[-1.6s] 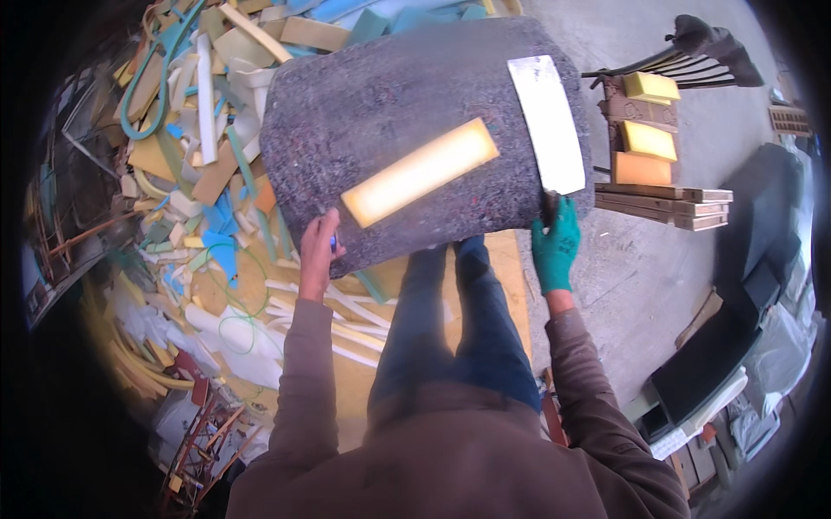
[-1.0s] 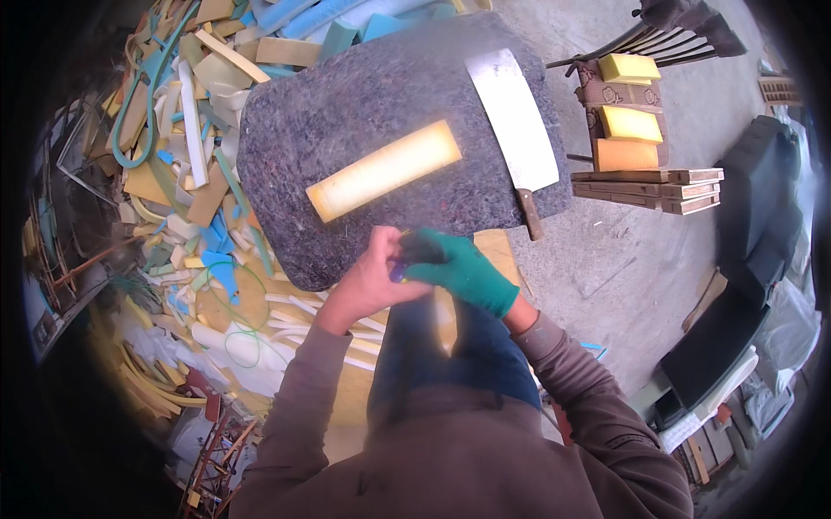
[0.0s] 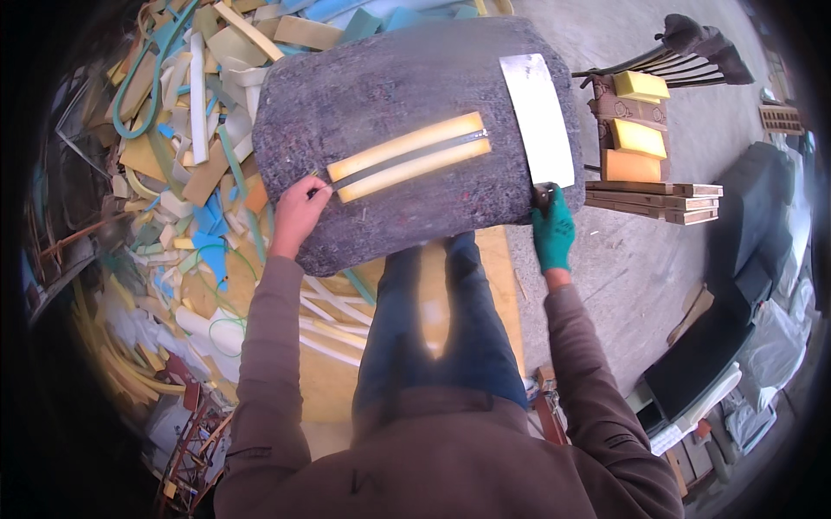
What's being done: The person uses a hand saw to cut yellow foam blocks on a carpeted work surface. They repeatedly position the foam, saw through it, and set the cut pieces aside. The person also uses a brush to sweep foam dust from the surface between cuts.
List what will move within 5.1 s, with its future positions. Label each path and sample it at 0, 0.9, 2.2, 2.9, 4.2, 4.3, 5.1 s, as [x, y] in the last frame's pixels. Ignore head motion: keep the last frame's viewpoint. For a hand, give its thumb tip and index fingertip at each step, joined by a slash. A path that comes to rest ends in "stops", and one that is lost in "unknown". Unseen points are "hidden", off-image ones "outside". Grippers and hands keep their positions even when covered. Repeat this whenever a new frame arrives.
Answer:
yellow foam block: [409, 157] [409, 157] [409, 157] [409, 157] [428, 151] stops
large cleaver with wooden handle: [540, 130] [493, 142] [392, 163] [396, 168] [369, 138] [369, 142] [375, 163]
blue tape measure: [312, 195] [320, 190] [322, 191] [299, 167] [298, 180] stops
left hand: [329, 190]/[325, 191] [336, 186]/[335, 183] [337, 186]/[337, 179] [306, 155]/[306, 157] [375, 189]/[378, 165] stops
right hand: [534, 211]/[552, 183] [486, 241]/[486, 234] [410, 248]/[418, 222] [412, 249]/[423, 224] [395, 216]/[405, 199] [398, 224]/[409, 204] [404, 245]/[417, 219]

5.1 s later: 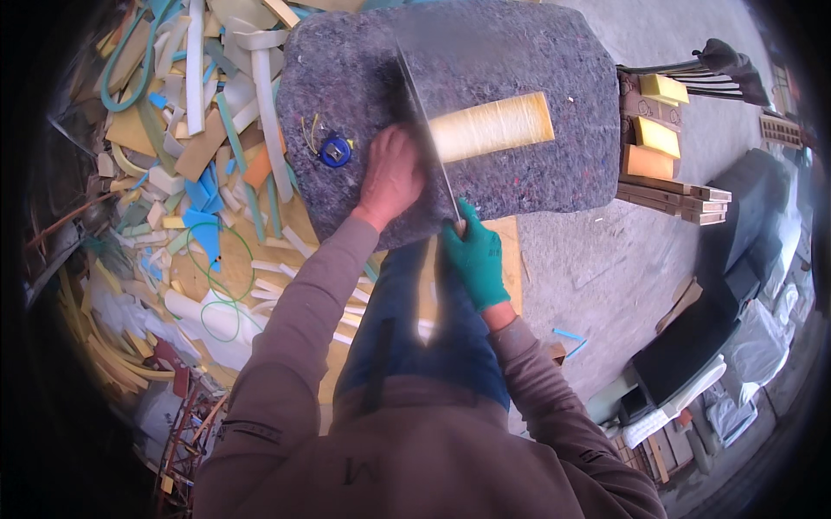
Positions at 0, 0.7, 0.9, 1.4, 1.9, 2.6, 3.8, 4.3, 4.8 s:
yellow foam block: [483, 128] [480, 133] [481, 131] [481, 132] [485, 133] [482, 130] [461, 115] [450, 143] [444, 144]
large cleaver with wooden handle: [428, 138] [436, 148] [427, 128] [429, 139] [456, 216] [533, 238] [562, 181] [553, 180] [498, 148]
left hand: [417, 165]/[423, 134] [414, 169]/[425, 136] [415, 170]/[422, 137] [417, 168]/[419, 137] [404, 173]/[410, 142] [451, 121]/[443, 101] [453, 127]/[496, 116] [460, 181]/[475, 141] [481, 148]/[485, 119]
right hand: [445, 227]/[459, 200] [450, 241]/[459, 213] [446, 226]/[456, 199] [448, 236]/[457, 205] [474, 303]/[479, 276] [515, 308]/[514, 298] [547, 255]/[546, 247] [537, 260]/[539, 243] [501, 243]/[516, 215]

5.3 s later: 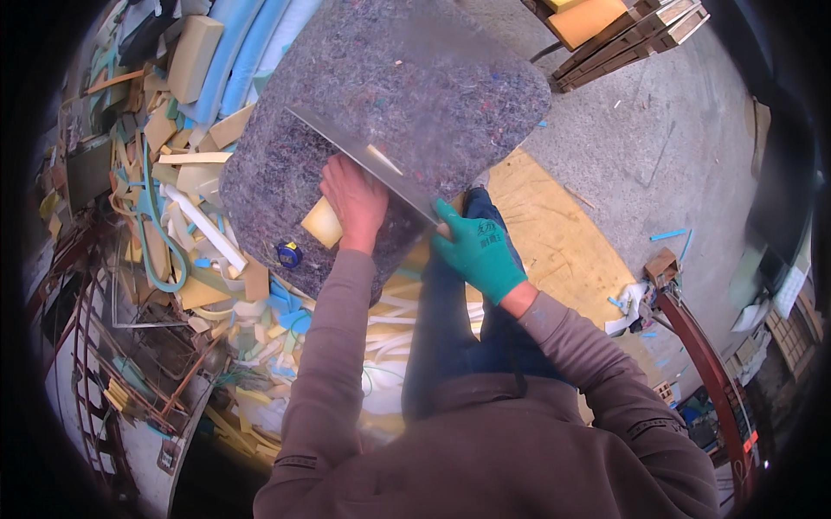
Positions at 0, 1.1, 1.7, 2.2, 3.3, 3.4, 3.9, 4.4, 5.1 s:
yellow foam block: [351, 197] [337, 180] hidden hidden hidden hidden hidden [363, 224] [363, 224]
large cleaver with wooden handle: [369, 166] [422, 73] stops
long saw blade with green grip: hidden hidden hidden hidden hidden hidden [718, 427] [721, 402] [644, 419]
left hand: [377, 168]/[357, 154] [346, 146]/[332, 132] [429, 125]/[411, 104] [625, 249]/[619, 245] [637, 323]/[631, 313] [631, 329]/[626, 319] [609, 336]/[602, 327] [680, 397]/[676, 390] [642, 426]/[636, 423]
right hand: [436, 233]/[436, 201] [473, 164]/[490, 132] [516, 391]/[513, 389] [625, 393]/[624, 389] [724, 392]/[727, 389] [722, 396]/[725, 393] [711, 421]/[714, 418] [696, 421]/[697, 414] [643, 434]/[634, 423]

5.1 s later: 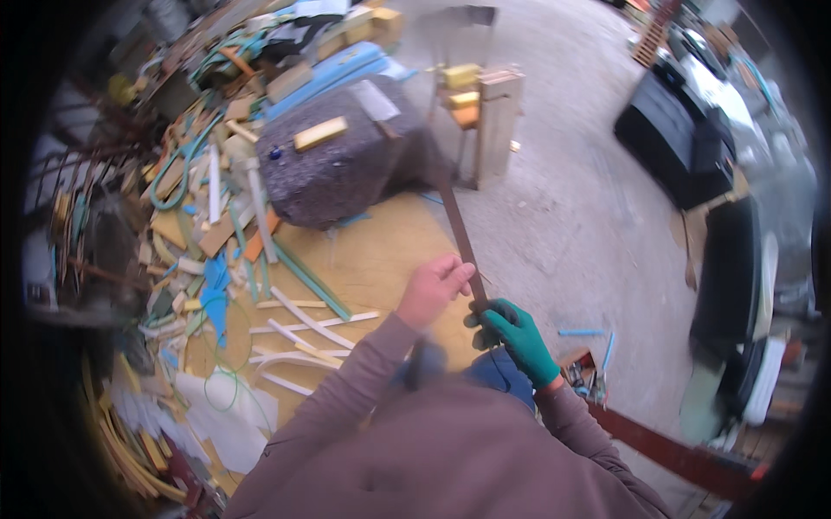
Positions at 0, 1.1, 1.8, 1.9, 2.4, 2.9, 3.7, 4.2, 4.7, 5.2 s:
long saw blade with green grip: [464, 247] [341, 105] [343, 107] [344, 111] [344, 116] [347, 122] [350, 130] [349, 128] [348, 129] [357, 135]
left hand: [469, 269]/[465, 282] [339, 138]/[341, 131] [337, 143]/[342, 135] [337, 142]/[342, 135] [337, 143]/[342, 135] [336, 142]/[342, 135] [336, 143]/[342, 136] [336, 145]/[342, 137] [336, 145]/[340, 137] [333, 140]/[338, 130]
right hand: [487, 315]/[473, 309] [352, 155]/[355, 153] [344, 157]/[346, 152] [346, 165]/[349, 158] [348, 169]/[350, 163] [352, 179]/[353, 170] [354, 187]/[356, 179] [352, 184]/[355, 178] [349, 187]/[352, 181] [363, 194]/[368, 190]

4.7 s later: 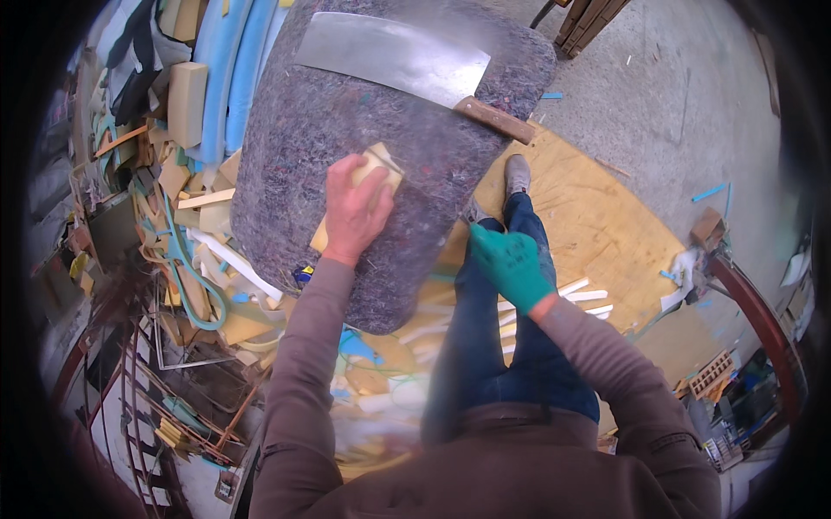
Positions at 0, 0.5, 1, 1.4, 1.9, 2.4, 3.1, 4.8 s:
yellow foam block: [356, 202] [354, 201] [354, 203] [355, 207] [367, 206] [340, 191] stops
large cleaver with wooden handle: [405, 62] [405, 62] [405, 62] [405, 62] [405, 62] [405, 62] [405, 62] [378, 72]
blue tape measure: [303, 275] [303, 275] [303, 275] [303, 275] [316, 278] [349, 274] [372, 299] [344, 263]
long saw blade with green grip: [415, 184] [459, 205] [515, 152] [480, 44] [408, 65] stops
thin pale foam sliver: [388, 158] [440, 162] stops
left hand: [386, 189]/[383, 172] [376, 188]/[368, 166] [392, 187]/[379, 157] [369, 214]/[347, 185] [330, 273]/[311, 264] [363, 264]/[359, 250] [400, 281]/[384, 261] [351, 240]/[354, 239]
right hand: [474, 246]/[471, 233] [519, 261]/[517, 244] [553, 226]/[545, 215] [519, 77]/[511, 53] [467, 115]/[449, 74] [390, 206]/[355, 166] [413, 236]/[396, 197] [509, 164]/[469, 137]

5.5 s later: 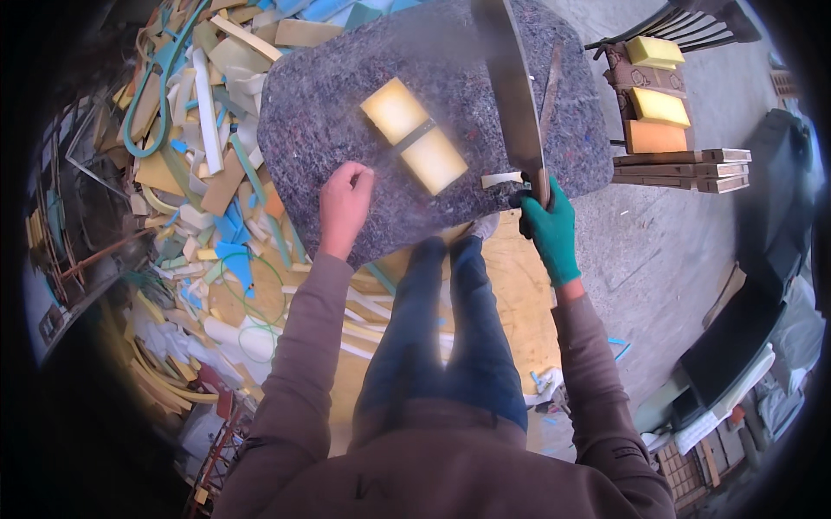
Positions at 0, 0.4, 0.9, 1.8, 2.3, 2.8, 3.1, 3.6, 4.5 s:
large cleaver with wooden handle: [513, 91] [445, 130] [448, 136] [438, 148] [439, 143] [438, 145] [441, 150] [444, 147] [456, 145]
blue tape measure: [355, 180] [356, 184] [356, 188] [352, 191] [352, 188] [350, 190] [321, 203] hidden hidden
left hand: [368, 171]/[365, 173] [370, 175]/[367, 175] [370, 176]/[366, 177] [365, 180]/[362, 181] [366, 178]/[362, 180] [361, 183]/[360, 185] [334, 192]/[330, 191] [415, 158]/[402, 111] [419, 164]/[402, 98]
right hand: [523, 193]/[522, 176] [508, 233]/[504, 208] [510, 234]/[506, 213] [499, 242]/[501, 218] [499, 243]/[500, 216] [496, 243]/[498, 216] [489, 246]/[494, 215] [488, 246]/[494, 206] [488, 250]/[489, 207]

